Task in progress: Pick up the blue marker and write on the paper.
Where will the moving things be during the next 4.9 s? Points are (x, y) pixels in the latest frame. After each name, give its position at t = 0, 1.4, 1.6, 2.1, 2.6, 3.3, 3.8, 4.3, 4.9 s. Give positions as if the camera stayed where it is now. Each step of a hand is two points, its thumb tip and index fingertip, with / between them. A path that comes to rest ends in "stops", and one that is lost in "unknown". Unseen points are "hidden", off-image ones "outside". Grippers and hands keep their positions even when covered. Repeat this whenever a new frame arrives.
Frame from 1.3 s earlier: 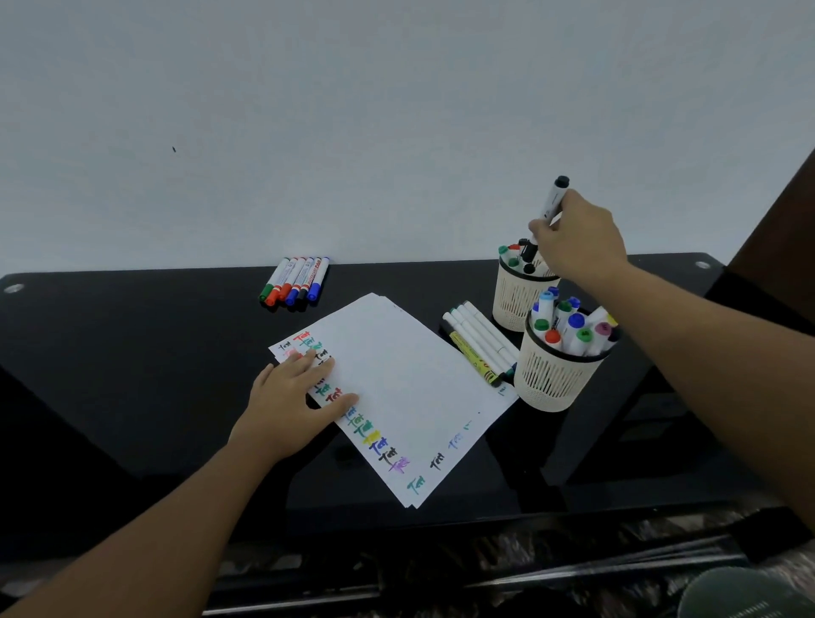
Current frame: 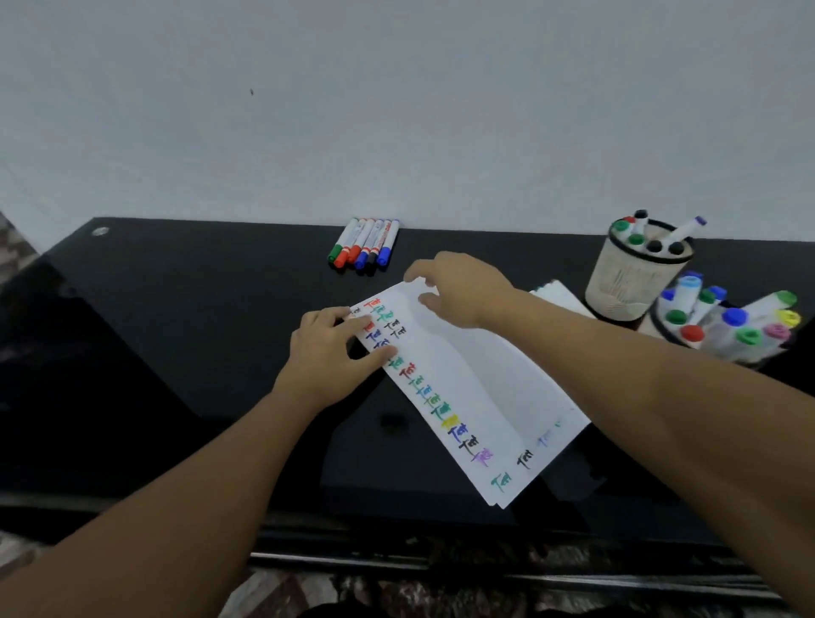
blue marker with black lettering: (388, 242) (393, 259) (399, 299) (397, 323) (437, 316) (447, 315) (441, 322) stops
blue marker cap: (383, 257) (386, 257) (395, 299) (385, 323) (375, 325) stops
left hand: (390, 348)/(368, 317) (382, 339)/(358, 306) (378, 336)/(357, 303) (377, 340)/(370, 309) (369, 337)/(361, 328) (374, 336)/(373, 310) stops
right hand: (420, 293)/(405, 276) (390, 264)/(387, 256) (397, 297)/(392, 292) (386, 321)/(401, 318) (439, 300)/(415, 305) (421, 319)/(418, 324) (415, 320)/(418, 345) (413, 323)/(419, 353) (420, 320)/(424, 348)

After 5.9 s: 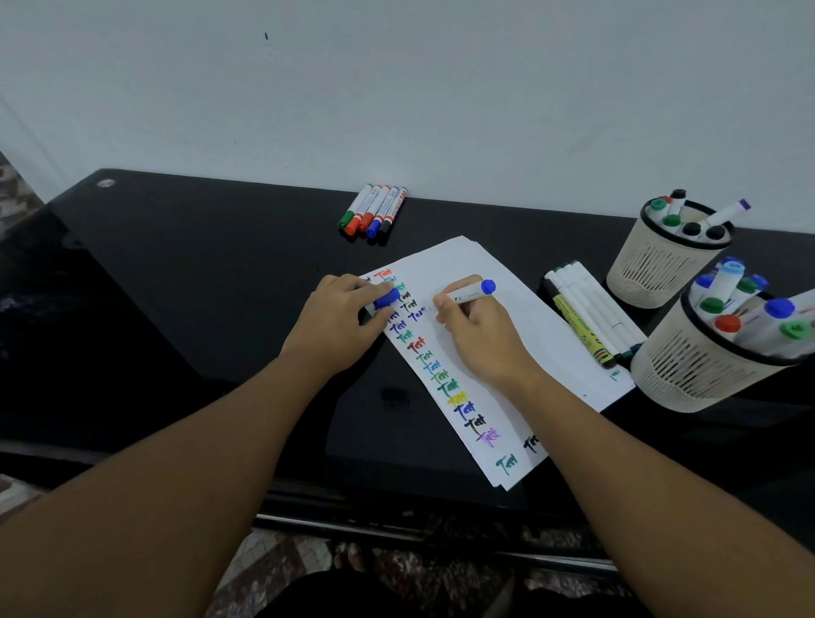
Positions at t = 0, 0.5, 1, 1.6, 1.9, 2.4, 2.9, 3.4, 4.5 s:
blue marker with black lettering: (463, 294) (463, 296) (464, 294) (452, 302) (435, 298) (424, 299) (449, 297) (474, 276) (764, 159)
blue marker cap: (386, 298) (386, 298) (384, 296) (384, 294) (389, 295) (398, 289) (431, 286) (513, 248) (714, 212)
left hand: (386, 307)/(387, 279) (387, 307)/(387, 278) (377, 301)/(378, 282) (376, 300)/(380, 279) (380, 303)/(385, 280) (392, 310)/(381, 249) (401, 320)/(381, 295) (406, 325)/(391, 285) (444, 358)/(423, 302)
right hand: (440, 292)/(440, 315) (439, 293)/(444, 323) (455, 309)/(441, 272) (455, 300)/(445, 289) (444, 297)/(433, 285) (423, 294)/(408, 253) (443, 302)/(422, 267) (471, 297)/(462, 266) (743, 163)/(765, 155)

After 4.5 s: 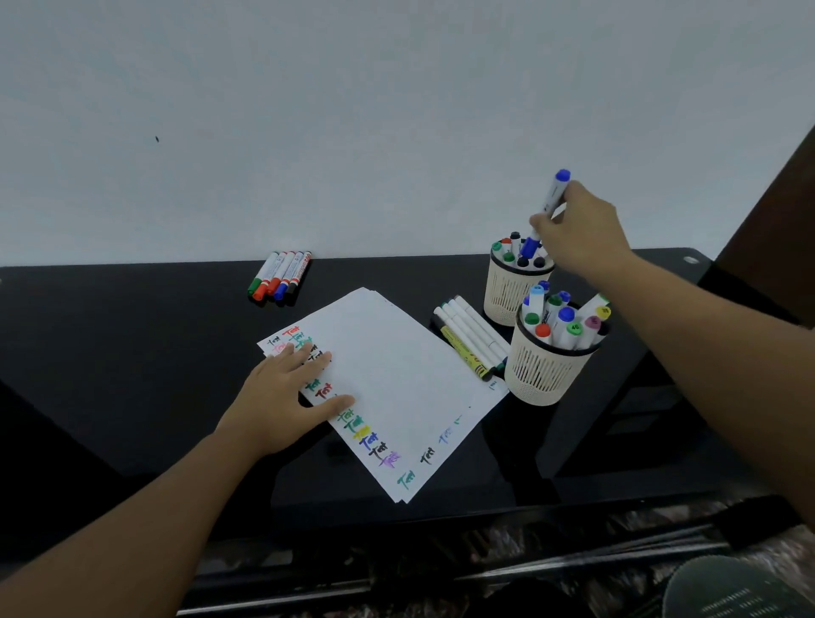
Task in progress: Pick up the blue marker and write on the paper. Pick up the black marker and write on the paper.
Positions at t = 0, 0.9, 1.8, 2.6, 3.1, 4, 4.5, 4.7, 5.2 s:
black marker with red lettering: (299, 271) (299, 271) (298, 269) (304, 296) (316, 342) (350, 334) (375, 355) (376, 343) (371, 345)
black marker cap: (292, 288) (292, 288) hidden (297, 297) (301, 343) (298, 355) stops
left hand: (347, 397)/(328, 351) (325, 371)/(304, 335) (309, 367)/(294, 342) (301, 359)/(282, 326) (295, 355)/(291, 333) (296, 357)/(305, 336) stops
right hand: (536, 213)/(551, 206) (396, 262)/(406, 267) (308, 292)/(287, 281) (300, 298)/(301, 292) (301, 342)/(310, 341) (346, 334)/(346, 333) (339, 354)/(342, 355) (342, 343)/(341, 356) (337, 351)/(346, 380)

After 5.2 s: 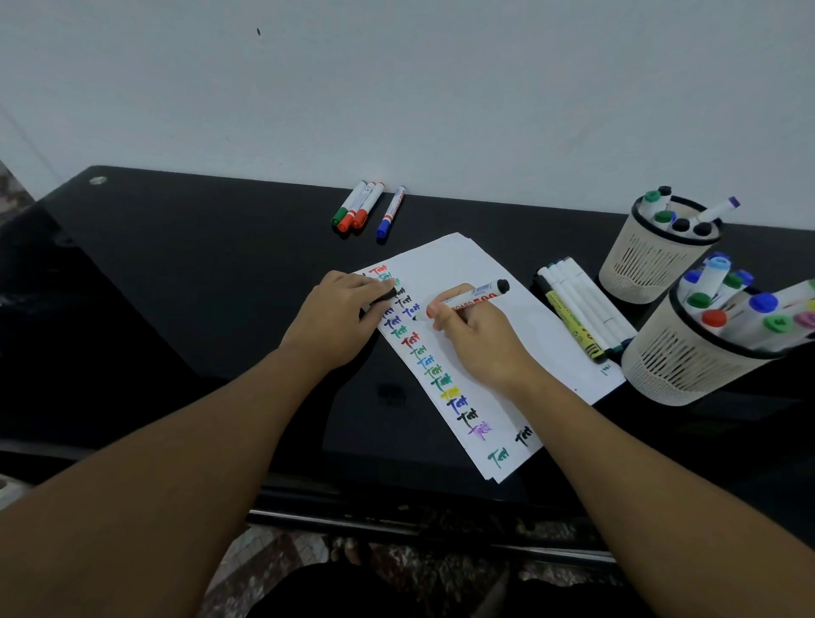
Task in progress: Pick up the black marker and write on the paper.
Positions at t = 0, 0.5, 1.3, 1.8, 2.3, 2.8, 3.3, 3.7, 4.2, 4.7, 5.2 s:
black marker with red lettering: (469, 299) (469, 298) (473, 298) (476, 297) (479, 298) (479, 304) (452, 278) (448, 300) (429, 303) (438, 255) (457, 287)
black marker cap: (383, 297) (384, 297) (384, 297) (383, 297) (383, 297) (379, 297) (378, 291) (383, 290) (392, 297) (433, 250) (445, 270)
left hand: (384, 303)/(389, 279) (383, 303)/(390, 280) (384, 302)/(389, 280) (383, 304)/(388, 280) (385, 302)/(390, 281) (382, 303)/(374, 285) (376, 295)/(377, 278) (380, 296)/(383, 278) (384, 302)/(390, 266) (396, 315)/(383, 292) (398, 318)/(381, 292)
right hand: (433, 300)/(436, 334) (436, 301)/(433, 330) (440, 299)/(440, 327) (442, 298)/(445, 323) (445, 296)/(445, 316) (458, 289)/(448, 287) (448, 283)/(442, 244) (445, 303)/(433, 289) (419, 300)/(414, 270) (447, 288)/(421, 237) (451, 298)/(434, 247)

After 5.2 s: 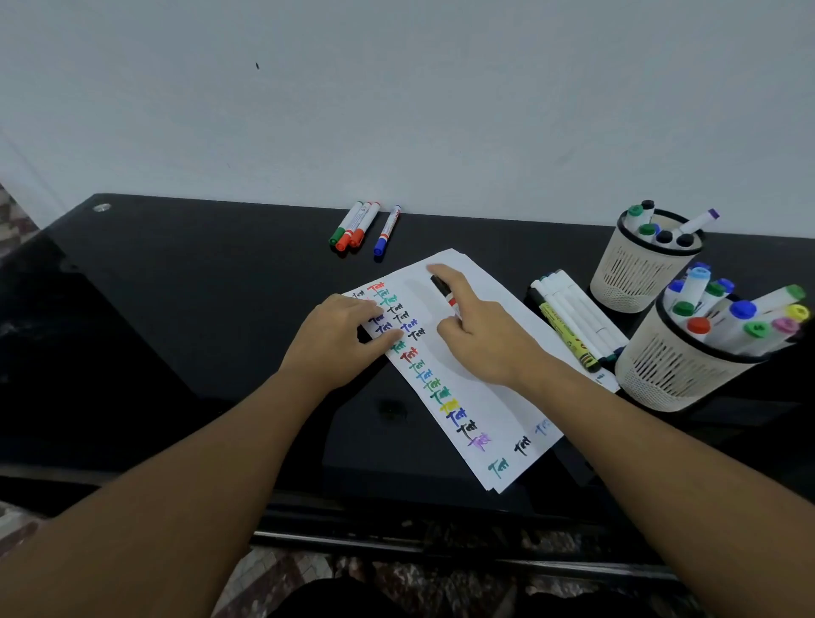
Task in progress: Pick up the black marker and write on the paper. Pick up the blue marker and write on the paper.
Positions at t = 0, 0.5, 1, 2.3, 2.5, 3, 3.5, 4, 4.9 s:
black marker with red lettering: (452, 302) (471, 284) (612, 171) hidden hidden hidden hidden hidden hidden
blue marker with red lettering: (387, 231) (387, 231) (387, 231) (387, 231) (387, 231) (387, 231) (387, 231) (379, 232) (399, 317)
black marker cap: (441, 285) (501, 256) (574, 220) hidden hidden hidden hidden hidden hidden
dark blue marker cap: (379, 248) (379, 248) (379, 248) (379, 248) (379, 248) (379, 248) (379, 248) (375, 232) (391, 316)
left hand: (396, 333)/(379, 308) (429, 360)/(419, 302) (434, 372)/(421, 322) (438, 373)/(423, 322) (439, 372)/(424, 321) (399, 337)/(380, 301) (392, 339)/(376, 305) (388, 337)/(374, 304) (378, 328)/(378, 302)
right hand: (447, 312)/(429, 264) (480, 324)/(481, 291) (587, 189)/(605, 179) (677, 177)/(708, 171) (656, 174)/(669, 177) (453, 270)/(449, 257) (409, 253)/(374, 230) (380, 236)/(382, 222) (395, 314)/(409, 317)

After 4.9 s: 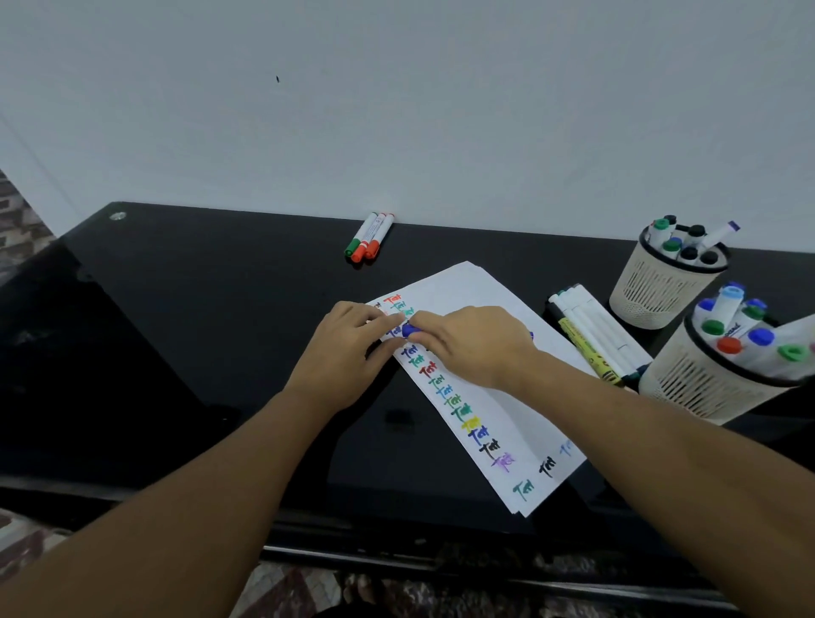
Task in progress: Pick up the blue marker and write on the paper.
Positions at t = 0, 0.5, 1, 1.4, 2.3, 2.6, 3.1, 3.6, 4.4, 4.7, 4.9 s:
blue marker with red lettering: (416, 331) (443, 316) (476, 343) (505, 330) (493, 336) (498, 335) (499, 333) (495, 335) (467, 336) (452, 319) (464, 329)
dark blue marker cap: (409, 330) (401, 326) (400, 332) (399, 331) (399, 332) (398, 333) (397, 333) (398, 334) (391, 327) stops
right hand: (414, 328)/(427, 331) (443, 321)/(433, 304) (486, 340)/(465, 318) (465, 331)/(462, 334) (460, 340)/(455, 347) (465, 338)/(462, 346) (468, 336)/(465, 347) (467, 339)/(466, 348) (483, 353)/(459, 299) (450, 324)/(453, 289) (457, 330)/(446, 317)

